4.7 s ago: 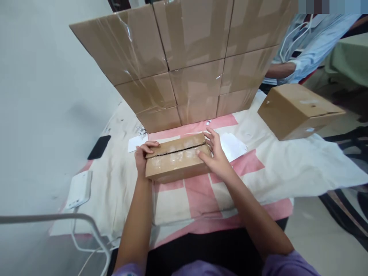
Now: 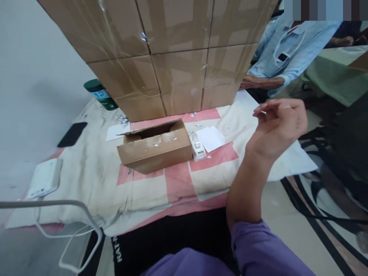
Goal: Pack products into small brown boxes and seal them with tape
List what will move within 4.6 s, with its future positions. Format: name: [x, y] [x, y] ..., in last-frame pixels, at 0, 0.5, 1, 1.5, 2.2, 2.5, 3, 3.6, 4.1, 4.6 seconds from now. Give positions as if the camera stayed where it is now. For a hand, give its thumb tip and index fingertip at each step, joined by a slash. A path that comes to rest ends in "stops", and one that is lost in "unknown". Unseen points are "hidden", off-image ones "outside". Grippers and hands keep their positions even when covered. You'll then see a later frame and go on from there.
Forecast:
small brown cardboard box: [155, 148] [155, 145] [156, 138] [146, 138] stops
right hand: [280, 106]/[272, 110] [208, 120]/[207, 124] [202, 131]/[201, 133] [204, 138]/[203, 145] [204, 138]/[203, 144] [205, 137]/[205, 142] [203, 141]/[203, 142] [203, 144]/[204, 149] [204, 157]/[204, 165] [199, 157]/[204, 158]

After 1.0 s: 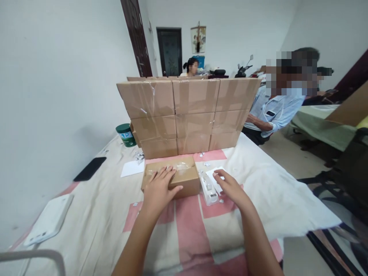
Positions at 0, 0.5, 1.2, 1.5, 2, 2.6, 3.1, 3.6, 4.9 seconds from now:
white tape dispenser: [208, 188] [213, 195] [214, 195] [214, 194] [213, 195] [211, 193] [211, 191] [211, 190] [205, 187]
left hand: [178, 186]/[176, 172] [215, 200]/[217, 184] [218, 199]/[215, 178] [218, 199]/[215, 178] [216, 197]/[212, 176] [216, 197]/[208, 174] [220, 200]/[207, 174] [214, 199]/[207, 174] [213, 195]/[205, 176]
right hand: [214, 174]/[213, 175] [217, 181]/[215, 187] [216, 181]/[215, 187] [217, 180]/[217, 184] [216, 184]/[215, 185] [217, 188]/[218, 193] [219, 202]/[219, 211] [213, 201]/[217, 202] [211, 202]/[215, 205]

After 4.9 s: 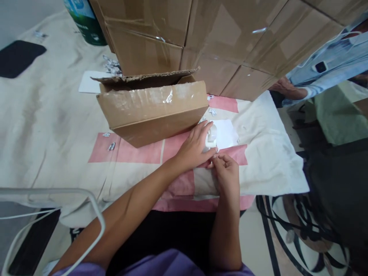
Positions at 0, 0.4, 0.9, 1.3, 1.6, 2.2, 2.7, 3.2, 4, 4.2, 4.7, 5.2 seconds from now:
small brown cardboard box: [152, 107] [152, 107] [152, 107] [152, 107] [152, 107] [152, 107] [152, 107] [141, 108] [149, 112] stops
strip of clear tape: hidden hidden hidden hidden hidden [222, 166] [188, 113] [154, 91] [165, 96] [163, 94] [163, 94] [160, 99]
left hand: [215, 149]/[214, 124] [215, 149]/[215, 124] [215, 150]/[214, 126] [215, 150]/[213, 125] [216, 150]/[211, 124] [225, 168]/[219, 163] [190, 98]/[190, 112] [138, 77]/[141, 87] [156, 91]/[151, 87] [154, 80]/[151, 88] [153, 79]/[151, 88] [140, 75]/[142, 79]
right hand: [212, 155]/[212, 158] [211, 155]/[212, 158] [211, 155]/[211, 159] [211, 154]/[212, 161] [206, 163]/[208, 169] [215, 166]/[217, 165] [218, 124]/[240, 100] [177, 110]/[178, 93] [177, 110]/[179, 94] [177, 110]/[179, 93] [176, 111]/[178, 94] [218, 113]/[218, 104]

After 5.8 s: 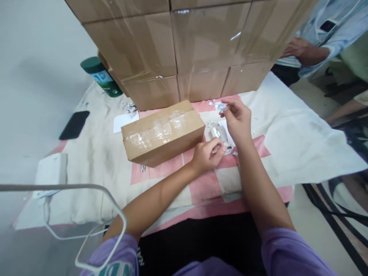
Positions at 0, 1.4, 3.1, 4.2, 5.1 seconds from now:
small white label sticker: [221, 109] [212, 146] [224, 115] [209, 120] hidden
left hand: [227, 148]/[222, 152] [210, 150]/[210, 148] [208, 142]/[208, 149] [192, 141]/[184, 127] [177, 150]/[183, 116]
right hand: [223, 111]/[220, 105] [213, 152]/[210, 145] [223, 111]/[227, 113] [208, 122]/[213, 128] [198, 137]/[196, 137]

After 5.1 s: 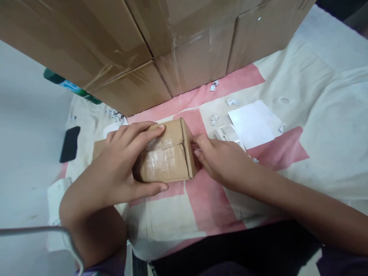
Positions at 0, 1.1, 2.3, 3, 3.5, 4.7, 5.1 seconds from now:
small brown cardboard box: [151, 156] [151, 155] [153, 154] [152, 153] [147, 159] [146, 156] [133, 159]
left hand: [166, 182]/[166, 130] [168, 184]/[166, 129] [169, 183]/[166, 128] [174, 182]/[168, 128] [173, 179]/[168, 130] [170, 174]/[169, 127] [174, 169]/[168, 130]
right hand: [196, 150]/[194, 147] [199, 150]/[194, 153] [203, 155]/[203, 161] [200, 155]/[202, 159] [203, 158]/[201, 164] [204, 154]/[204, 161] [201, 157]/[202, 162]

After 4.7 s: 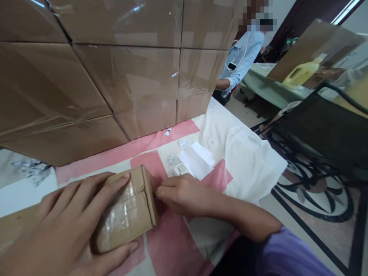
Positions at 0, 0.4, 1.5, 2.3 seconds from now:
small brown cardboard box: [92, 219] [64, 234] [213, 143] [227, 105]
left hand: [127, 232]/[129, 177] [132, 225]/[127, 180] [117, 254]/[135, 250] [140, 182]/[141, 179]
right hand: [164, 195]/[165, 202] [162, 199]/[163, 204] [247, 204]/[288, 156] [225, 120]/[241, 108]

